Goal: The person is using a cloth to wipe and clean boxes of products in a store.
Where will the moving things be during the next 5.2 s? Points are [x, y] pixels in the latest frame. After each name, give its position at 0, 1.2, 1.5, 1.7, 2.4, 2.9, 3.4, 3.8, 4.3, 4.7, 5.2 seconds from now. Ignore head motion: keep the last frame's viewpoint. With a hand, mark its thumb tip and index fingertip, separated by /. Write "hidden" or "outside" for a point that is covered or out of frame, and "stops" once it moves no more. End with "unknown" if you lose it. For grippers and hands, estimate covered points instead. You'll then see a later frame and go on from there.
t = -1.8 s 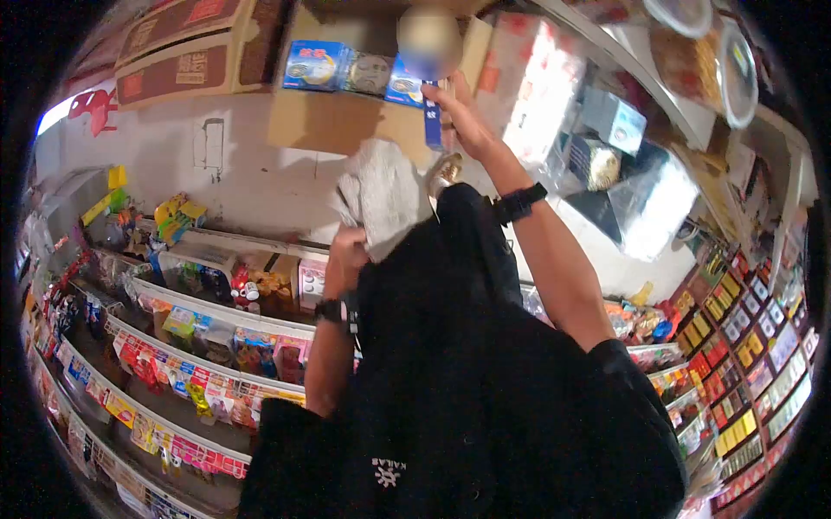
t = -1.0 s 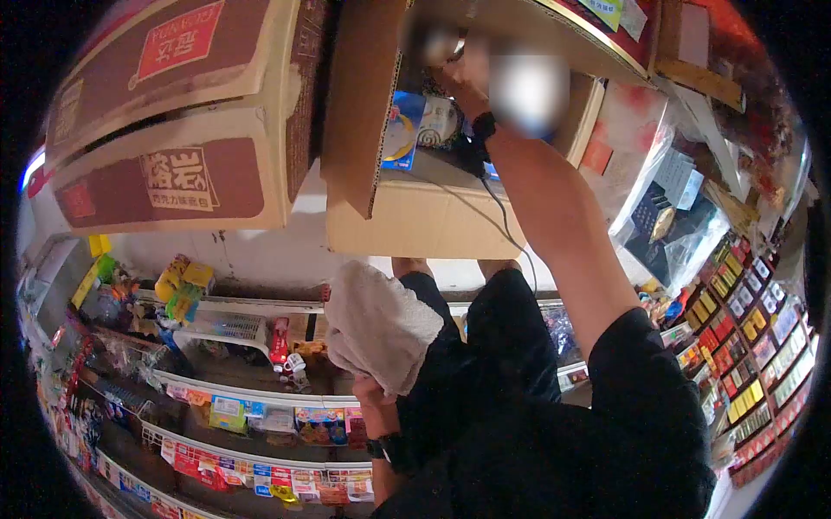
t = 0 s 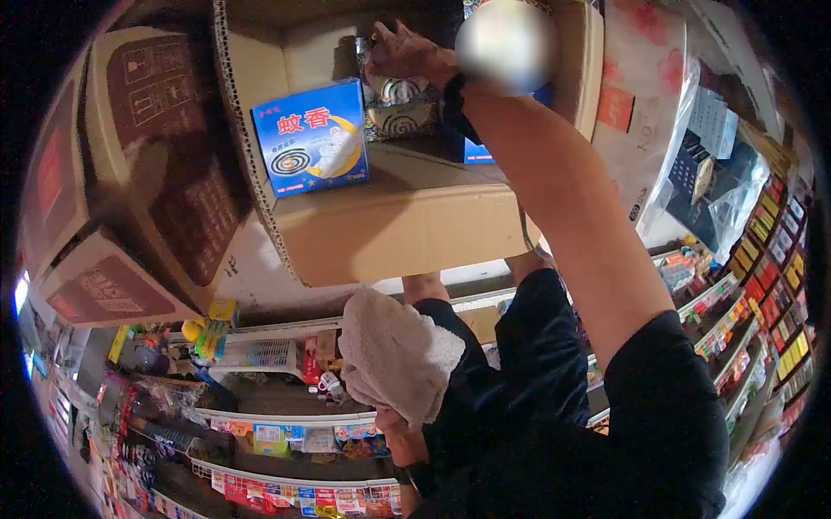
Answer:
grey cloth: [396, 356] [401, 345] [416, 313] [541, 263] [672, 241] [681, 223] [671, 261] [683, 273] [753, 326] [753, 393] [727, 426]
navy and yellow mosquito coil box: [390, 73] [395, 111] [413, 116] stops
navy and yellow mosquito coil box: [702, 178] [702, 178] [702, 178] [702, 178] [708, 173] [694, 220] [680, 240] [675, 248] [725, 345] [750, 351] [740, 387]
left hand: [405, 399]/[386, 376] [399, 383]/[387, 359] [405, 317]/[409, 278] [498, 267]/[512, 226] [670, 235]/[665, 213] [694, 233]/[673, 207] [688, 248]/[670, 223] [681, 241]/[668, 223] [750, 329]/[745, 313] [744, 362]/[749, 357] [737, 410]/[744, 378]
right hand: [375, 70]/[364, 52] [384, 104]/[388, 82] [468, 120]/[467, 94] [681, 186]/[680, 171] [699, 196]/[724, 175] [698, 236]/[712, 207] [699, 242]/[694, 204] [705, 248]/[689, 231] [740, 344]/[755, 323] [733, 419]/[750, 394] [706, 437]/[738, 423]

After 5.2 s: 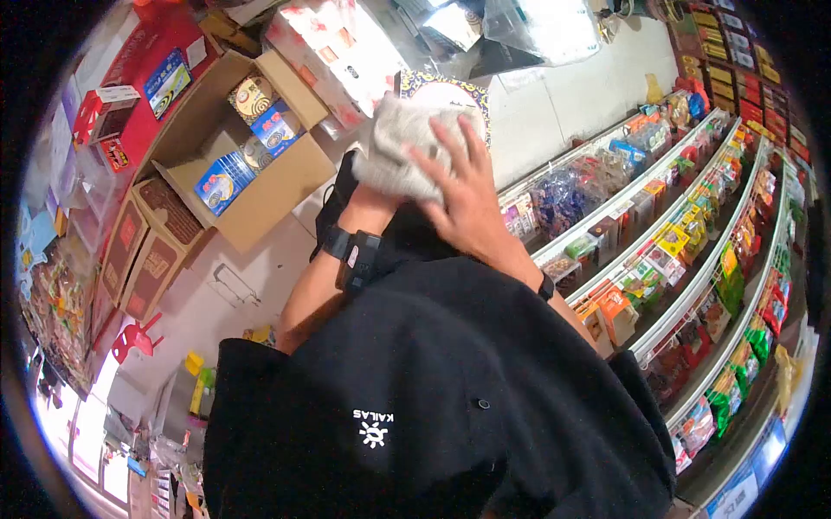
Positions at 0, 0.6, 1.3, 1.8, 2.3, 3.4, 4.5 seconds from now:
grey cloth: [405, 149] [391, 187] [413, 152] [465, 112] [409, 131] [404, 179] [437, 146]
navy and yellow mosquito coil box: [444, 110] [390, 133] [361, 136] [384, 135] [388, 156] [383, 151] [392, 157]
left hand: [424, 126]/[439, 100] [334, 121]/[379, 110] [337, 128]/[362, 114] [371, 146]/[374, 118] [387, 163]/[377, 118] [360, 144]/[374, 131] [362, 145]/[354, 131]
right hand: [429, 184]/[418, 133] [424, 214]/[394, 188] [435, 171]/[434, 136] [472, 146]/[471, 114] [434, 153]/[424, 118] [415, 207]/[393, 185] [416, 171]/[431, 129]

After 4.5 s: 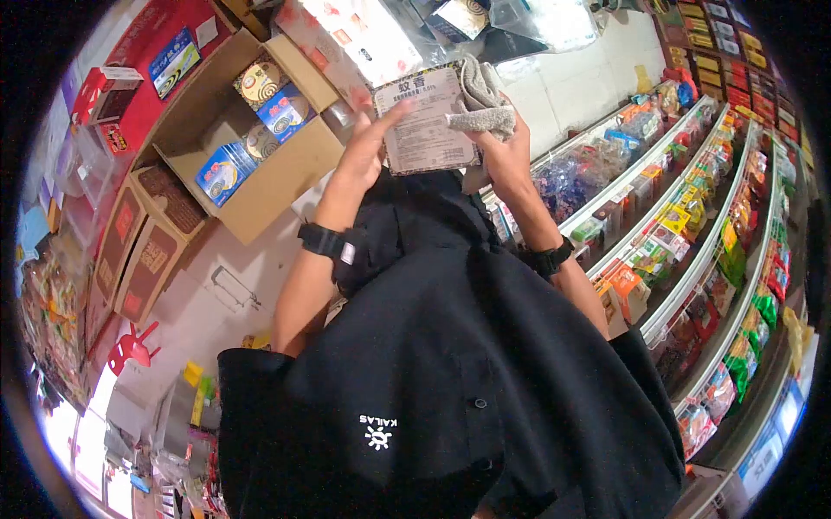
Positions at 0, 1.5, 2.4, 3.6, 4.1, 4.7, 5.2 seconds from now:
grey cloth: [480, 101] [407, 88] [451, 160] [472, 162] [466, 143] [487, 129] [539, 106]
navy and yellow mosquito coil box: [425, 121] [385, 126] [273, 131] [240, 122] [254, 135] hidden hidden
left hand: [398, 104]/[385, 96] [347, 98]/[399, 82] [264, 119]/[262, 113] [236, 121]/[229, 106] [244, 134]/[241, 123] [270, 118]/[266, 122] [464, 18]/[445, 25]
right hand: [462, 123]/[473, 87] [421, 129]/[417, 76] [460, 172]/[438, 146] [476, 168]/[482, 157] [469, 149]/[474, 141] [498, 142]/[496, 128] [546, 117]/[540, 107]

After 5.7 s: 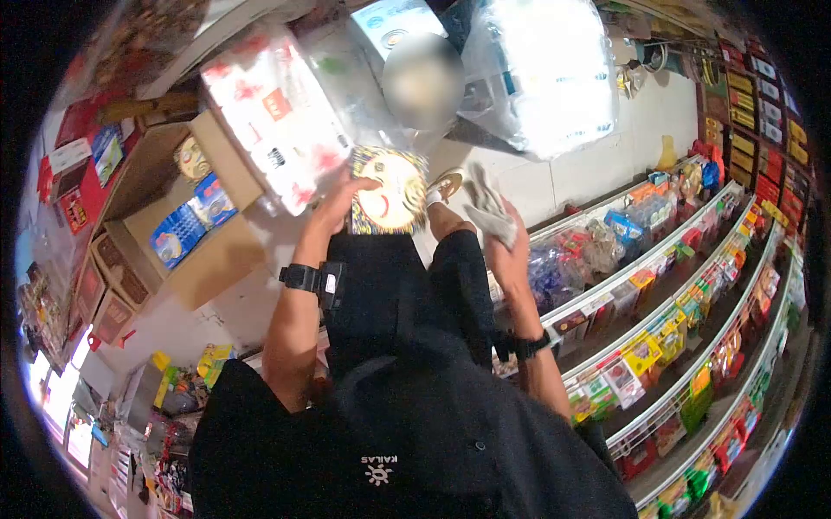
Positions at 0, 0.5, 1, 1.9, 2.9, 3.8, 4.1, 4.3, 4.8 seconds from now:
grey cloth: [490, 210] [224, 303] [203, 362] [247, 374] [265, 396] [232, 370] [226, 380] [234, 393] [204, 348]
navy and yellow mosquito coil box: [387, 189] [239, 338] [192, 348] [193, 354] [199, 376] [233, 369] [243, 337] [242, 329] [201, 351]
left hand: [370, 171]/[369, 160] [203, 279]/[245, 270] [177, 321]/[200, 331] [158, 322]/[181, 313] [178, 370]/[210, 337] [213, 349]/[231, 320] [224, 323]/[238, 310] [228, 320]/[239, 301] [182, 334]/[197, 318]
right hand: [495, 238]/[500, 210] [247, 337]/[213, 297] [228, 374]/[191, 346] [270, 404]/[253, 372] [286, 414]/[252, 398] [253, 392]/[229, 365] [253, 399]/[220, 374] [263, 413]/[228, 391] [227, 367]/[201, 348]

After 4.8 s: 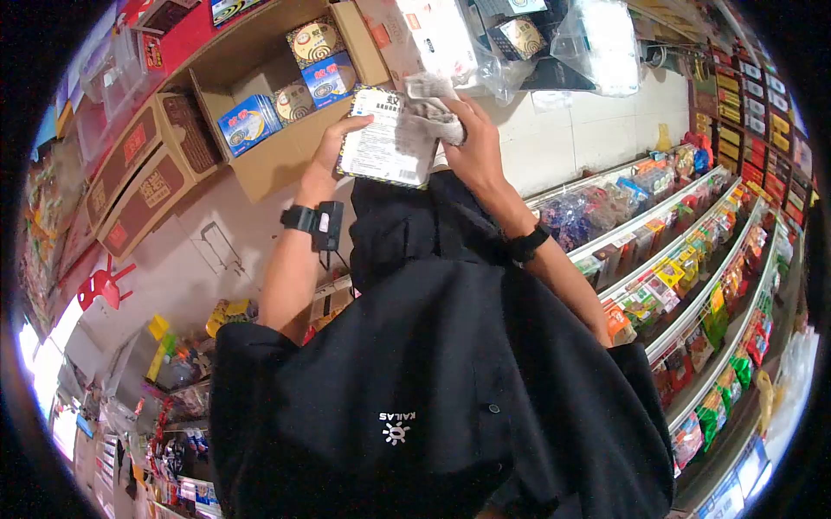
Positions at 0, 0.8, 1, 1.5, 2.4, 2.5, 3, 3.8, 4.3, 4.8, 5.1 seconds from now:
grey cloth: [435, 108] [408, 97] [409, 156] [401, 105] [498, 164] [492, 158] [468, 172] [465, 158] [461, 154] [479, 143] [533, 134]
navy and yellow mosquito coil box: [390, 138] [407, 148] [395, 126] [404, 151] [386, 138] [386, 138] [273, 109] [270, 87] [288, 95] [292, 101] [292, 101]
left hand: [368, 116]/[385, 112] [360, 105]/[404, 94] [348, 102]/[400, 84] [364, 104]/[406, 90] [319, 101]/[395, 80] [332, 98]/[392, 83] [262, 86]/[243, 96] [301, 76]/[269, 67] [293, 84]/[288, 73] [294, 80]/[290, 79] [444, 54]/[439, 48]
right hand: [446, 139]/[439, 102] [424, 142]/[395, 107] [441, 178]/[398, 150] [418, 150]/[387, 115] [518, 192]/[496, 161] [508, 187]/[484, 151] [488, 196]/[465, 162] [475, 168]/[472, 157] [465, 161]/[468, 155] [491, 158]/[483, 139] [543, 151]/[536, 133]

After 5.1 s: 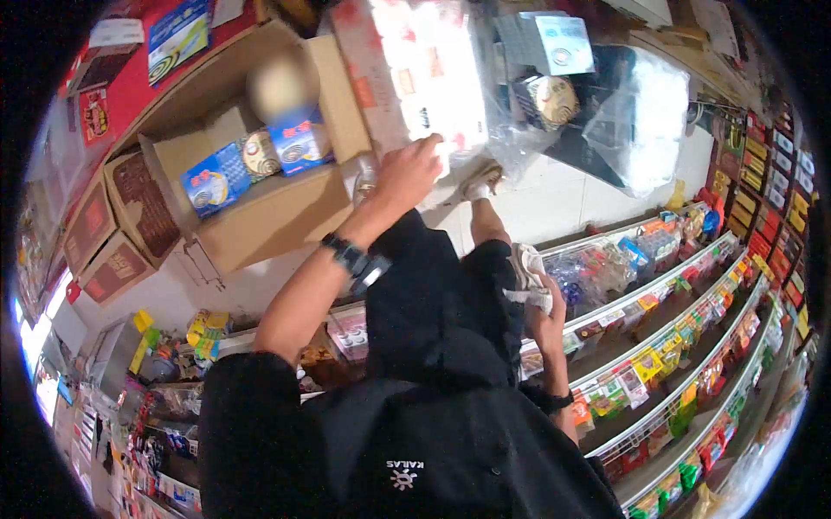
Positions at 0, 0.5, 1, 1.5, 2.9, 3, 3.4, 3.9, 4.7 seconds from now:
grey cloth: [528, 276] [617, 267] [610, 247] [374, 348] [376, 385] [411, 366] [403, 389] [309, 386] [352, 374]
navy and yellow mosquito coil box: [553, 100] [548, 99] [544, 186] [406, 305] [319, 342] [336, 358] [320, 306] [340, 303] [316, 337]
left hand: [437, 152]/[433, 140] [546, 107]/[525, 107] [535, 183]/[530, 167] [324, 255]/[411, 254] [285, 337]/[330, 302] [303, 349]/[347, 313] [284, 293]/[321, 265] [297, 293]/[341, 273] [315, 342]/[330, 317]
right hand: [534, 302]/[532, 275] [619, 284]/[619, 266] [606, 264]/[612, 241] [415, 374]/[362, 350] [398, 403]/[386, 379] [408, 397]/[411, 357] [418, 415]/[410, 385] [357, 403]/[308, 401] [386, 397]/[351, 383]

